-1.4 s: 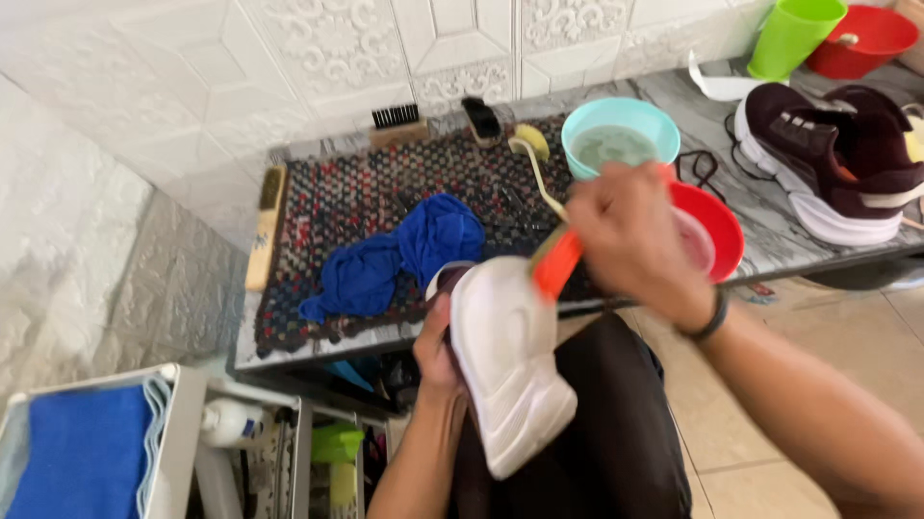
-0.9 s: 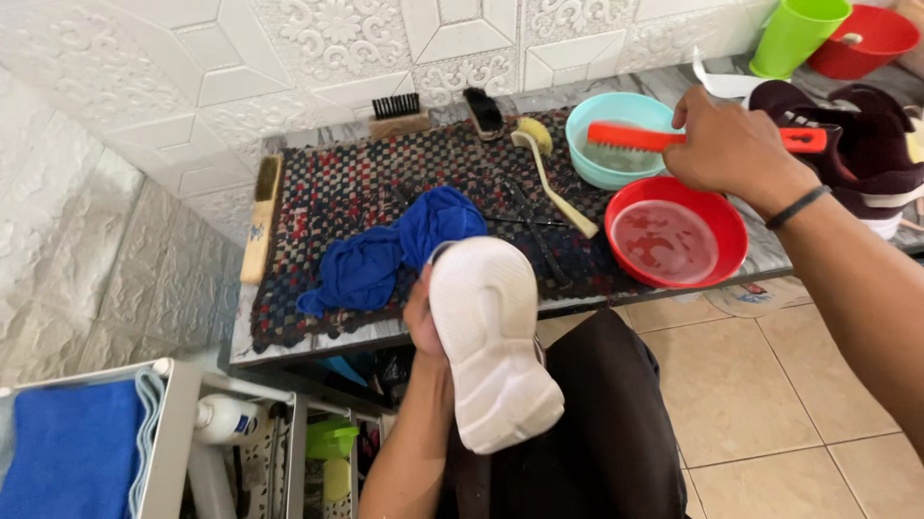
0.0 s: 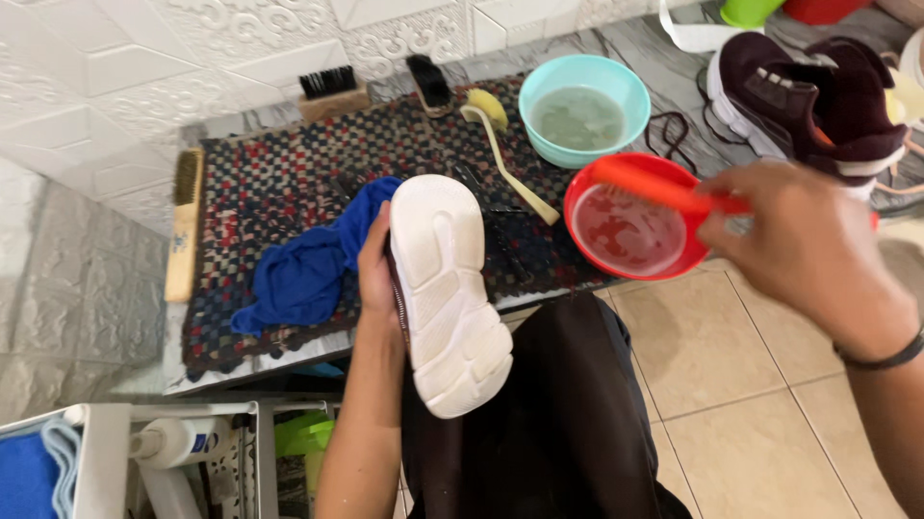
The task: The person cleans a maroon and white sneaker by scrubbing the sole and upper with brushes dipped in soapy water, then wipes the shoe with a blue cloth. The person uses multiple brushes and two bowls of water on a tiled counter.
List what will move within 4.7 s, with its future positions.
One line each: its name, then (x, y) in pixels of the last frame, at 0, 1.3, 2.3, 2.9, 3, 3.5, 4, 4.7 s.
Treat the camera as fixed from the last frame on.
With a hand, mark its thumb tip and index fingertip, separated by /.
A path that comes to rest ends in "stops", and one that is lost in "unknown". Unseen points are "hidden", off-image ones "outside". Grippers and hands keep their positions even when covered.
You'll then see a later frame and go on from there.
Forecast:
maroon and white sneaker: (446, 296) (461, 297) (440, 312) (446, 447) (446, 447) (410, 444) (384, 422) (271, 383)
orange-handled brush: (700, 199) (579, 152) (544, 209) (605, 365) (585, 408) (515, 404) (517, 351) (398, 195)
blue cloth: (370, 209) (370, 209) (370, 209) (370, 209) (370, 209) (370, 209) (370, 209) (371, 230)
left hand: (391, 214)/(442, 211) (414, 214)/(451, 209) (342, 267)/(383, 245) (360, 397)/(389, 355) (368, 404)/(397, 353) (341, 413)/(370, 341) (289, 386)/(311, 332) (175, 374)/(204, 322)
right hand: (709, 235)/(710, 198) (572, 169)/(593, 171) (553, 184)/(580, 222) (600, 302)/(605, 329) (579, 318)/(584, 354) (520, 326)/(530, 360) (521, 302)/(532, 336) (386, 260)/(397, 214)

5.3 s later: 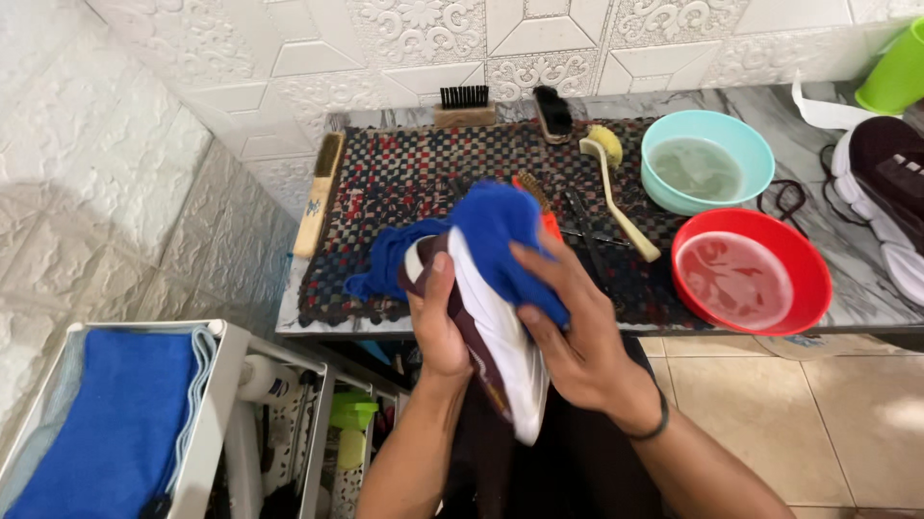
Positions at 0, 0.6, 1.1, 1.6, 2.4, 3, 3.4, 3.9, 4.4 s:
maroon and white sneaker: (484, 332) (484, 315) (479, 318) (505, 333) (388, 269) (315, 294) (388, 300) (477, 279) (470, 275)
blue cloth: (508, 245) (533, 270) (542, 270) (563, 280) (530, 357) (496, 326) (524, 254) stops
left hand: (449, 257)/(450, 227) (459, 261)/(468, 241) (435, 279)/(477, 236) (499, 281)/(491, 251) (318, 261)/(333, 236) (203, 324)/(209, 259) (308, 268)/(324, 232) (460, 219)/(453, 230) (372, 276)/(395, 252)
right hand: (531, 316)/(519, 255) (551, 365)/(552, 316) (541, 374)/(533, 304) (553, 352)/(547, 306) (553, 409)/(531, 379) (523, 326)/(505, 301) (560, 368)/(553, 373) (645, 378)/(632, 390) (700, 356)/(689, 347)

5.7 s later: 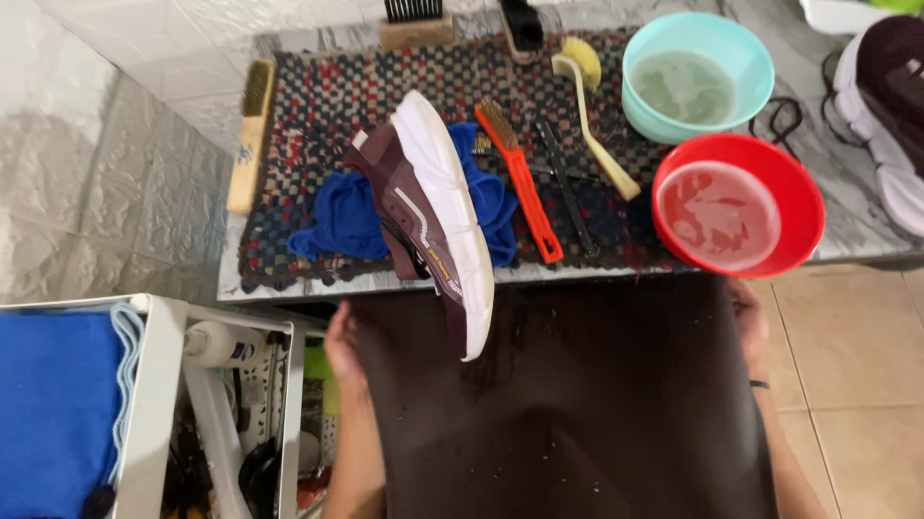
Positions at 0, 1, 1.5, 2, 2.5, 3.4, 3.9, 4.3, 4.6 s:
maroon and white sneaker: (433, 219) (440, 213) (443, 216) (442, 218) (443, 222) (460, 224) (514, 235) (525, 202) (548, 207)
thin black brush: (566, 187) (546, 125) (523, 62) outside outside (749, 60) (786, 156) (769, 204) (766, 207)
thin black brush with brass bristles: (543, 169) hidden hidden hidden outside (530, 121) hidden hidden hidden
left hand: (350, 314)/(356, 302) (409, 198)/(412, 196) (399, 186)/(407, 173) (396, 191)/(403, 173) (399, 193)/(407, 165) (420, 178)/(425, 147) (525, 185)/(513, 150) (521, 145)/(504, 133) (544, 139)/(505, 139)
right hand: (719, 291)/(714, 286) (541, 185)/(535, 166) (535, 145)/(548, 138) (536, 103)/(524, 99) (500, 31)/(453, 12) (776, 72)/(767, 60) (826, 173)/(802, 147) (814, 210)/(783, 198) (809, 219)/(782, 207)

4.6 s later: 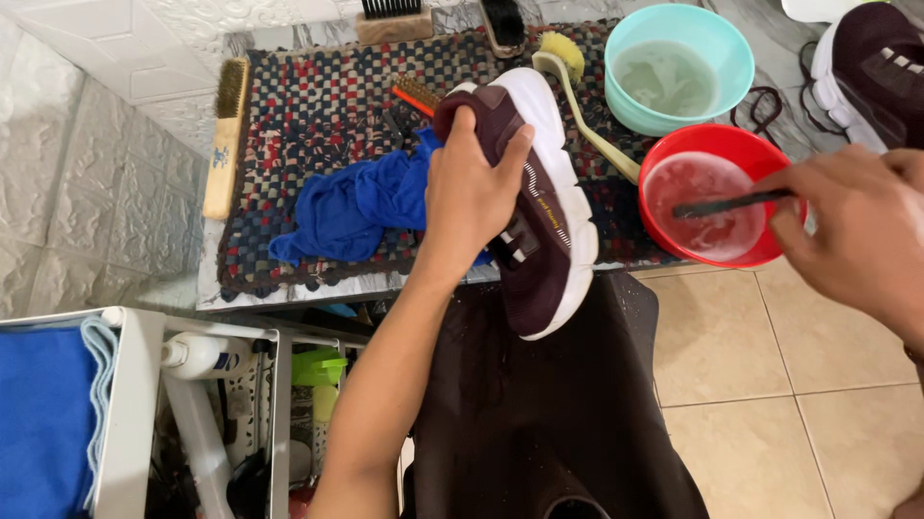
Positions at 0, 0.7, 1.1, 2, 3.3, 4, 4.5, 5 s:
maroon and white sneaker: (534, 205) (559, 197) (553, 198) (550, 198) (551, 197) (543, 201) (550, 203) (551, 199)
thin black brush: (751, 199) (702, 235) (689, 242) (668, 255) (720, 181) (773, 153) (784, 179) (711, 229)
left hand: (529, 136)/(489, 137) (557, 131)/(509, 123) (555, 132)/(501, 120) (547, 133)/(489, 112) (545, 134)/(510, 136) (537, 139)/(506, 125) (545, 135)/(503, 124) (538, 136)/(505, 135)
right hand: (793, 209)/(766, 198) (644, 236)/(690, 275) (636, 256)/(676, 236) (661, 232)/(689, 271) (705, 169)/(726, 212) (751, 135)/(780, 156) (774, 190)/(774, 189) (681, 200)/(703, 238)

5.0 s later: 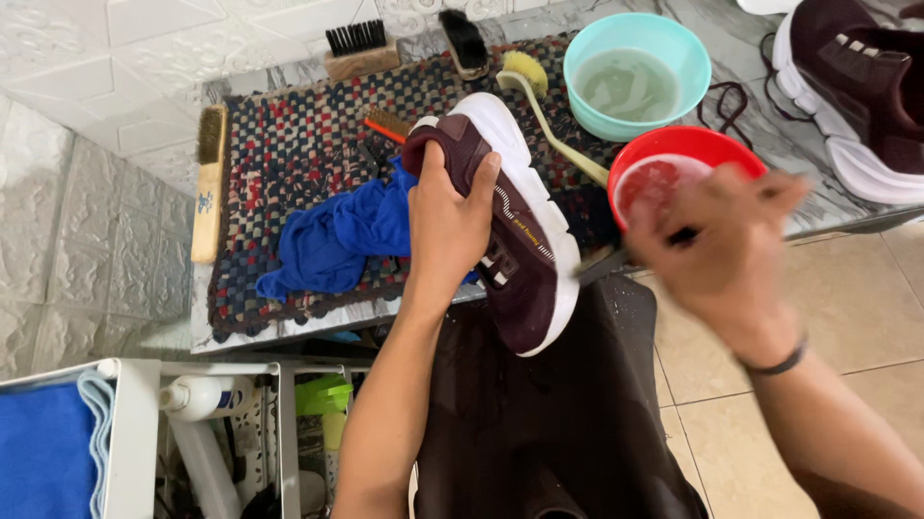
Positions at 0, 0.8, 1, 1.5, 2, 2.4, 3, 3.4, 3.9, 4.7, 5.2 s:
maroon and white sneaker: (515, 222) (513, 227) (512, 224) (523, 227) (531, 227) (532, 226) (535, 227) (536, 228) (536, 230) (495, 231) (494, 233)
thin black brush: (671, 238) (751, 208) (743, 185) (676, 183) (616, 167) (610, 146) (609, 170) (604, 196) (607, 208) (711, 187) (671, 181)
left hand: (495, 164)/(467, 164) (493, 166)/(463, 159) (496, 164)/(455, 147) (529, 169)/(498, 171) (544, 163)/(510, 168) (541, 163)/(508, 170) (541, 167)/(508, 162) (542, 172)/(508, 168) (540, 176)/(500, 168) (488, 177)/(472, 151) (487, 182)/(472, 158)
right hand: (641, 212)/(666, 247) (713, 175)/(750, 202) (739, 203)/(743, 192) (634, 177)/(686, 190) (585, 161)/(624, 178) (583, 155)/(614, 169) (587, 171)/(617, 193) (582, 185)/(617, 204) (595, 194)/(615, 221) (717, 212)/(697, 191) (656, 187)/(666, 199)

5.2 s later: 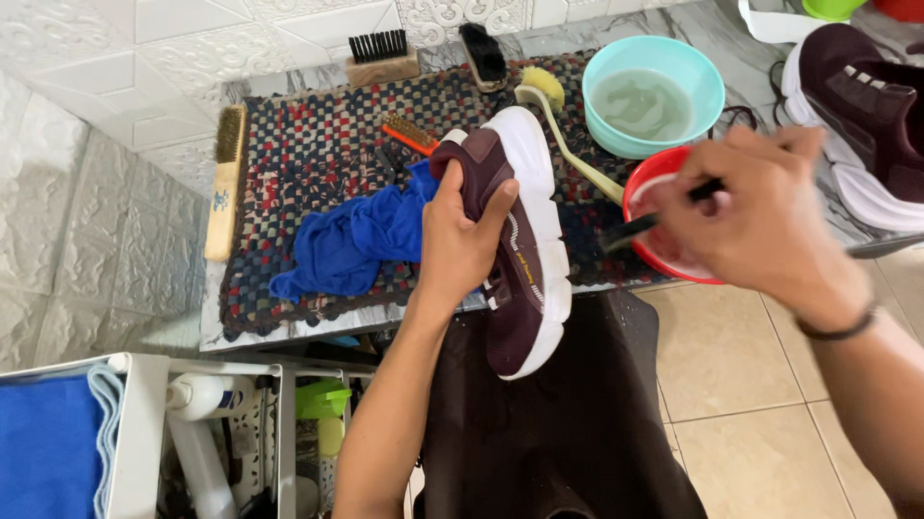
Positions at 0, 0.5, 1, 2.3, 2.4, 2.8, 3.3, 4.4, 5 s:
maroon and white sneaker: (517, 239) (522, 243) (534, 247) (540, 248) (539, 254) (535, 261) (539, 260) (513, 271) (504, 269)
thin black brush: (693, 196) (640, 209) (683, 168) (634, 220) (678, 178) (677, 209) (702, 182) (681, 208) (747, 133)
left hand: (515, 189)/(498, 165) (514, 201)/(495, 193) (532, 206)/(496, 217) (538, 206)/(502, 214) (536, 207)/(502, 215) (531, 210)/(497, 226) (533, 215)/(499, 223) (495, 226)/(475, 211) (488, 226)/(472, 202)
right hand: (678, 202)/(688, 213) (606, 187)/(638, 224) (637, 163)/(662, 205) (633, 182)/(656, 225) (649, 169)/(670, 212) (648, 183)/(673, 227) (669, 169)/(681, 217) (656, 191)/(670, 236) (741, 158)/(737, 133)

